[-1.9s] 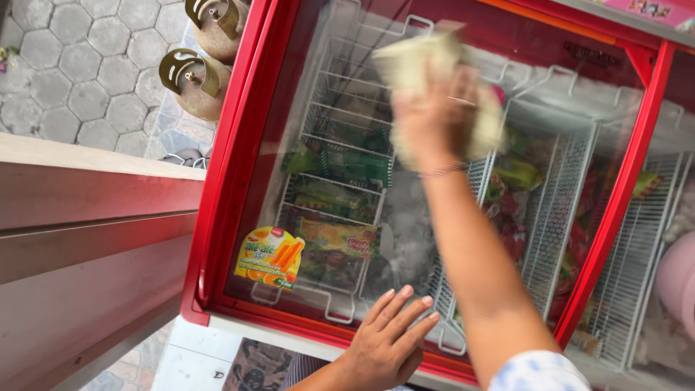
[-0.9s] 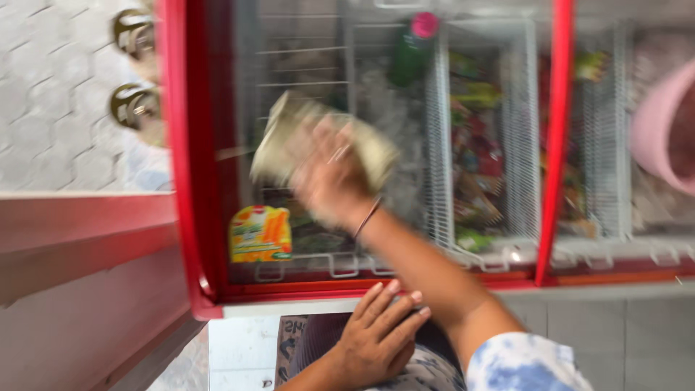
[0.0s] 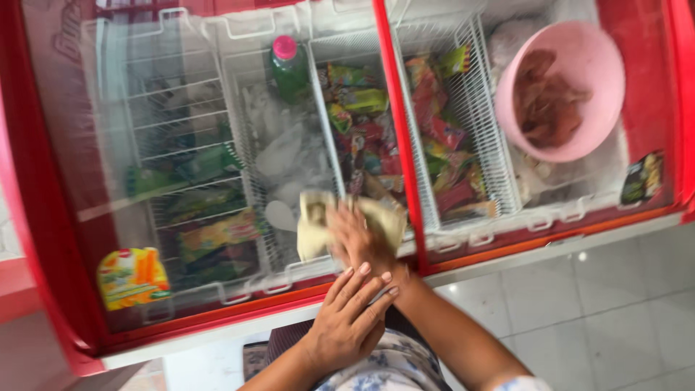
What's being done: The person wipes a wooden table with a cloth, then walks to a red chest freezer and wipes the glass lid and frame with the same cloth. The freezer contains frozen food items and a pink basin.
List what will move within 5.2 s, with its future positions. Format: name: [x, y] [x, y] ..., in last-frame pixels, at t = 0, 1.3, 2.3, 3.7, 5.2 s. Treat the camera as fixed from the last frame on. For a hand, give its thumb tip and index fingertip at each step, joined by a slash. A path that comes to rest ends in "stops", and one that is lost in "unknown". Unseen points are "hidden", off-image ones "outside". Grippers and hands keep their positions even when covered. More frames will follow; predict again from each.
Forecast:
pale yellow-green cloth: [350, 225] [410, 216] [405, 183] [385, 57] outside
left hand: [379, 317]/[392, 290] [373, 262]/[372, 238] [371, 256]/[375, 229] [391, 220]/[392, 188] [433, 129]/[436, 96]
right hand: [335, 242]/[330, 220] [391, 235]/[376, 213] [386, 188]/[381, 164] [359, 54]/[353, 20] outside

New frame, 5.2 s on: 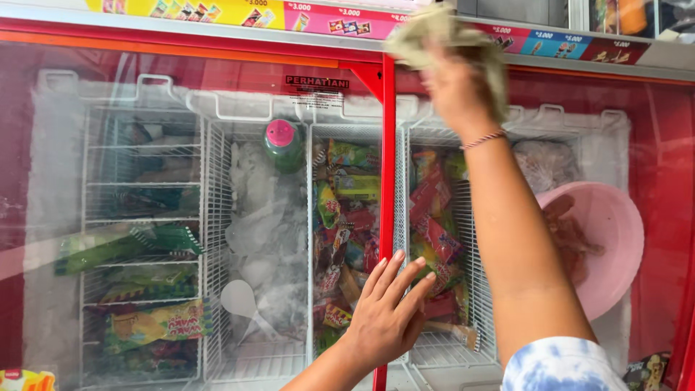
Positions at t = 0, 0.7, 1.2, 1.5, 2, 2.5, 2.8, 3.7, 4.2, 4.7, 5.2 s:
pale yellow-green cloth: [450, 54] [427, 77] [420, 156] [425, 89] [426, 100] [408, 91] [430, 67] [592, 90] [541, 90] [434, 81] [436, 174]
left hand: [419, 306]/[430, 276] [428, 293]/[434, 258] [430, 293]/[431, 260] [433, 290]/[431, 258] [434, 288]/[438, 256] [436, 289]/[444, 259] [431, 287]/[436, 257] [441, 283]/[439, 247] [441, 278]/[436, 243] [442, 280]/[432, 241] [448, 290]/[433, 246]
right hand: [429, 73]/[430, 44] [398, 92]/[397, 76] [391, 163]/[393, 150] [390, 90]/[391, 77] [389, 99]/[390, 87] [376, 96]/[375, 69] [415, 84]/[409, 56] [563, 78]/[569, 62] [519, 87]/[522, 74] [411, 91]/[412, 69] [412, 174]/[401, 157]

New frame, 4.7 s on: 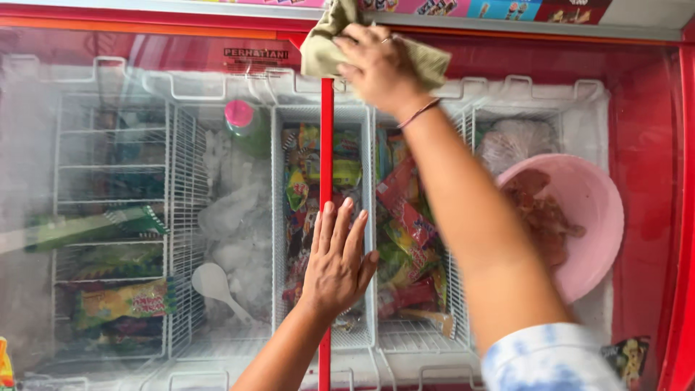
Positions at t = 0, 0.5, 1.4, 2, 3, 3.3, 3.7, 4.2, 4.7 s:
pale yellow-green cloth: [371, 48] [373, 143] [365, 101] [363, 144] [361, 209] [354, 275] [352, 232] [352, 335] [352, 386]
left hand: [374, 248]/[361, 209] [380, 258]/[362, 214] [378, 257]/[359, 213] [377, 261]/[358, 217] [327, 386]/[307, 337] outside/[288, 361] outside/[280, 373] outside/[268, 382] outside
right hand: [349, 59]/[347, 36] [350, 144]/[337, 127] [339, 114]/[334, 92] [338, 142]/[337, 128] [334, 217]/[335, 183] [325, 290]/[319, 262] [326, 243]/[325, 209] [332, 354]/[317, 323] outside/[316, 374]

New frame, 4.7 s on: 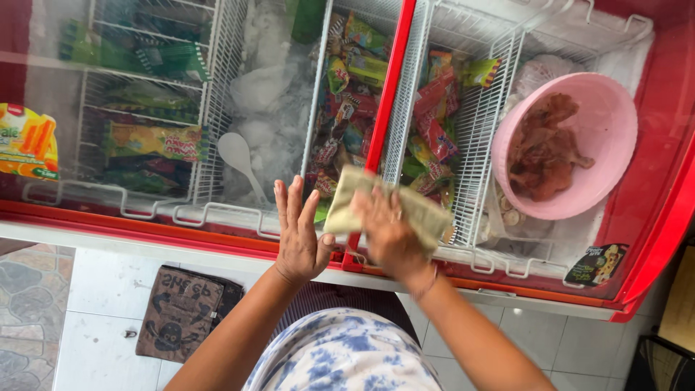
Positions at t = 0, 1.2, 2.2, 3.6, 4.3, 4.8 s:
pale yellow-green cloth: [389, 211] [359, 191] [368, 289] [371, 289] [365, 274] [364, 271]
left hand: [330, 231]/[312, 191] [319, 256]/[307, 219] [307, 259]/[296, 225] [306, 261]/[296, 228] [303, 262]/[292, 229] [300, 262]/[290, 228]
right hand: [372, 220]/[357, 194] [373, 191]/[359, 173] [352, 283]/[338, 268] [355, 298]/[347, 284] [353, 286]/[345, 276] [357, 279]/[349, 265]

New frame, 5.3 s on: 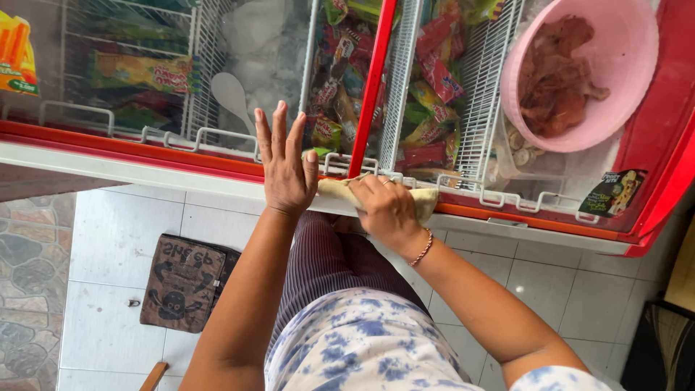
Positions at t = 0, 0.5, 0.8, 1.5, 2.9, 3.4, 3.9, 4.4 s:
pale yellow-green cloth: [376, 194] [437, 201] [397, 202] [391, 207] [534, 216] [483, 205] [452, 171] [592, 158]
left hand: [309, 147]/[299, 113] [309, 148]/[300, 114] [321, 151]/[311, 118] [318, 151]/[312, 121] [410, 147]/[413, 114] [446, 110]/[452, 78] [442, 98]/[449, 65] [404, 89]/[412, 54]
right hand: [360, 188]/[349, 170] [427, 207]/[409, 191] [387, 203]/[381, 192] [378, 208]/[380, 200] [539, 219]/[535, 208] [494, 205]/[492, 192] [451, 165]/[473, 148] [567, 144]/[596, 125]

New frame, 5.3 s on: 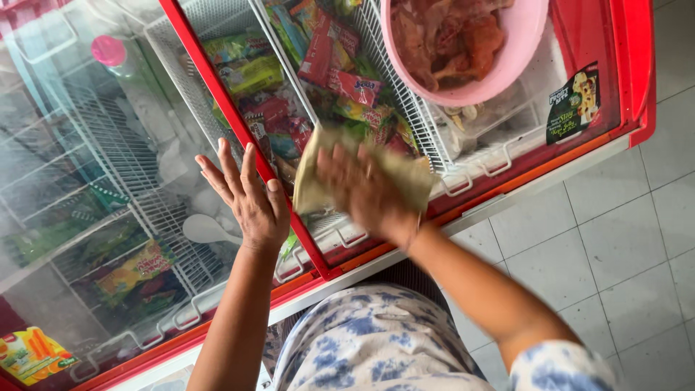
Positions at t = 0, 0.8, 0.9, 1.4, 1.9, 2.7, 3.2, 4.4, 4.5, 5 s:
pale yellow-green cloth: [361, 176] [334, 112] [331, 116] [341, 169] [349, 188] [336, 187] [335, 185] [316, 167] [352, 218] [412, 100]
left hand: [272, 177]/[250, 147] [263, 187]/[237, 159] [262, 189]/[237, 160] [258, 192]/[231, 167] [253, 199]/[227, 174] [257, 203]/[233, 177] [259, 203]/[236, 178] [269, 209]/[245, 183] [273, 207]/[250, 179] [272, 176]/[247, 148]
right hand: [332, 182]/[315, 154] [300, 140]/[285, 105] [306, 157]/[288, 123] [325, 184]/[303, 167] [323, 188]/[303, 180] [320, 190]/[299, 174] [320, 190]/[303, 172] [294, 204]/[262, 184] [335, 240]/[304, 228] [386, 122]/[387, 85]

